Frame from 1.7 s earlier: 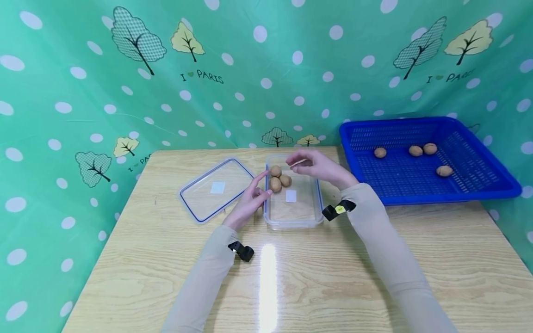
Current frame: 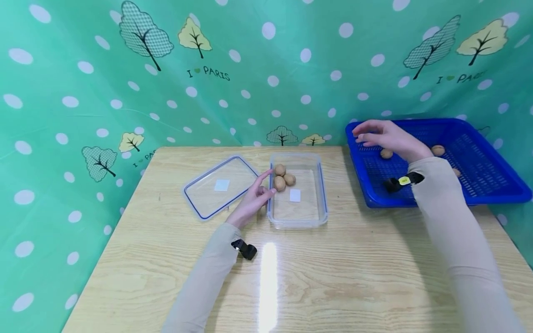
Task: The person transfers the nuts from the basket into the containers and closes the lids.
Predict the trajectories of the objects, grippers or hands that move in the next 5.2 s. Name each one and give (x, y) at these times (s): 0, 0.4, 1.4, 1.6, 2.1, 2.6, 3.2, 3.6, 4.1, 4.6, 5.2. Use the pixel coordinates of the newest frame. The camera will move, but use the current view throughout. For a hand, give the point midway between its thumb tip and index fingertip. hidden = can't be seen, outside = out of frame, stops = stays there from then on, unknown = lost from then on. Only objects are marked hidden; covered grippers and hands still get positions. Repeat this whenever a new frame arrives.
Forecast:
brown walnut: (386, 154) (386, 154) (386, 154) (386, 154) (383, 153) (371, 159) (371, 148) (371, 140) (367, 139) (361, 141) (342, 149)
right hand: (356, 133) (365, 134) (383, 139) (384, 141) (379, 148) (368, 157) (369, 145) (369, 137) (365, 134) (357, 136) (337, 145)

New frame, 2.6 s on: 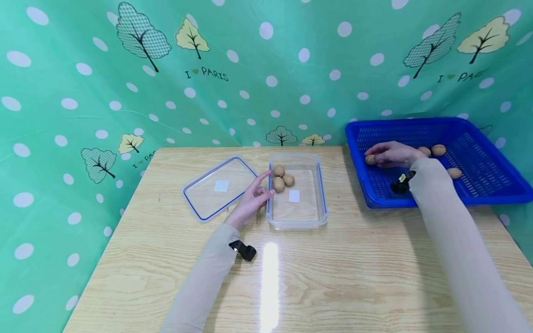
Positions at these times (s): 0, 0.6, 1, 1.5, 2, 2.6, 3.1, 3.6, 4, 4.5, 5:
brown walnut: (371, 159) (371, 148) (370, 140) (367, 139) (360, 141) (340, 150) (324, 154) (310, 157) (300, 164) (293, 165) (288, 170)
right hand: (368, 157) (369, 145) (369, 137) (365, 133) (357, 136) (336, 146) (319, 148) (307, 152) (295, 159) (287, 162) (289, 164)

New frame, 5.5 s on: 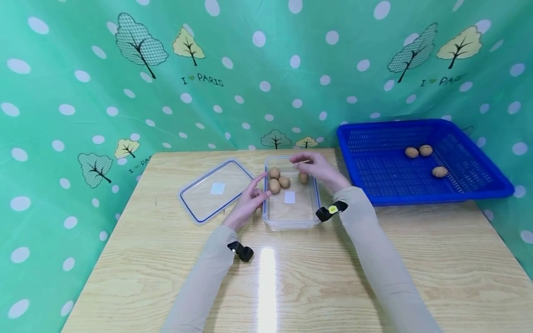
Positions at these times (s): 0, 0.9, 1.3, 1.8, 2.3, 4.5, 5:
brown walnut: (440, 172) (440, 172) (440, 172) (440, 172) hidden hidden (415, 166)
right hand: (291, 163) (314, 159) (333, 155) (360, 154) (385, 144) unknown

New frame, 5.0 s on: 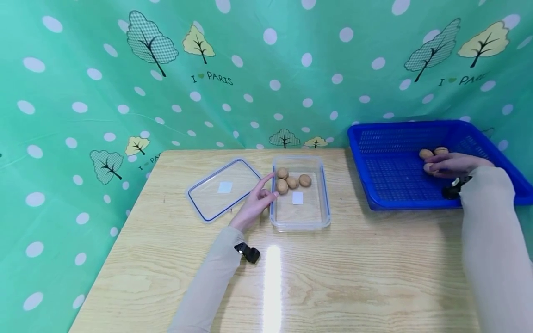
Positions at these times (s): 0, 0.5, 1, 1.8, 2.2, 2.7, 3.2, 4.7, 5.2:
brown walnut: (431, 168) (428, 157) (417, 150) (399, 143) (387, 141) (367, 142) (339, 143) (299, 157) (290, 173)
right hand: (427, 165) (425, 154) (417, 148) (400, 139) (387, 138) (364, 139) (336, 141) (297, 156) (297, 155)

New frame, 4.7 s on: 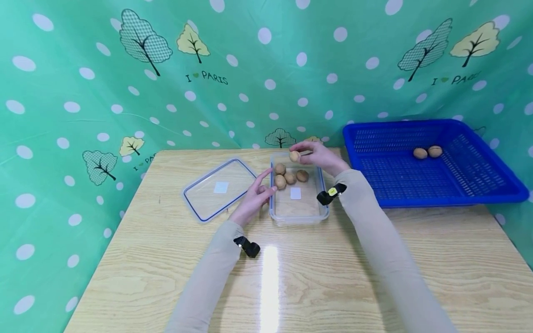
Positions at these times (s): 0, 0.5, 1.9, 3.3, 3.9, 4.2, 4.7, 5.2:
brown walnut: (295, 156) (285, 172) stops
brown walnut: (420, 154) (420, 154) (420, 154) (420, 154) (420, 154) (420, 154) (420, 154) (407, 155)
right hand: (292, 155) (292, 154) (332, 140) (396, 137) (403, 137) (412, 139) (418, 138) (403, 150)

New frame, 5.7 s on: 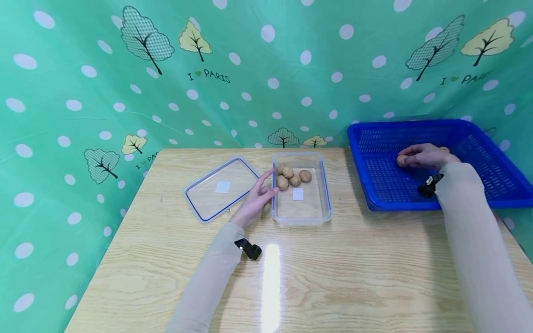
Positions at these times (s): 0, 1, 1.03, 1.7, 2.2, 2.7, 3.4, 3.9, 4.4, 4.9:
brown walnut: (403, 161) (383, 141) (383, 141) (369, 142) (344, 146) (317, 154) (306, 173) stops
right hand: (399, 158) (382, 138) (381, 138) (366, 136) (339, 141) (314, 149) (299, 155) (310, 152) (324, 149) (344, 143)

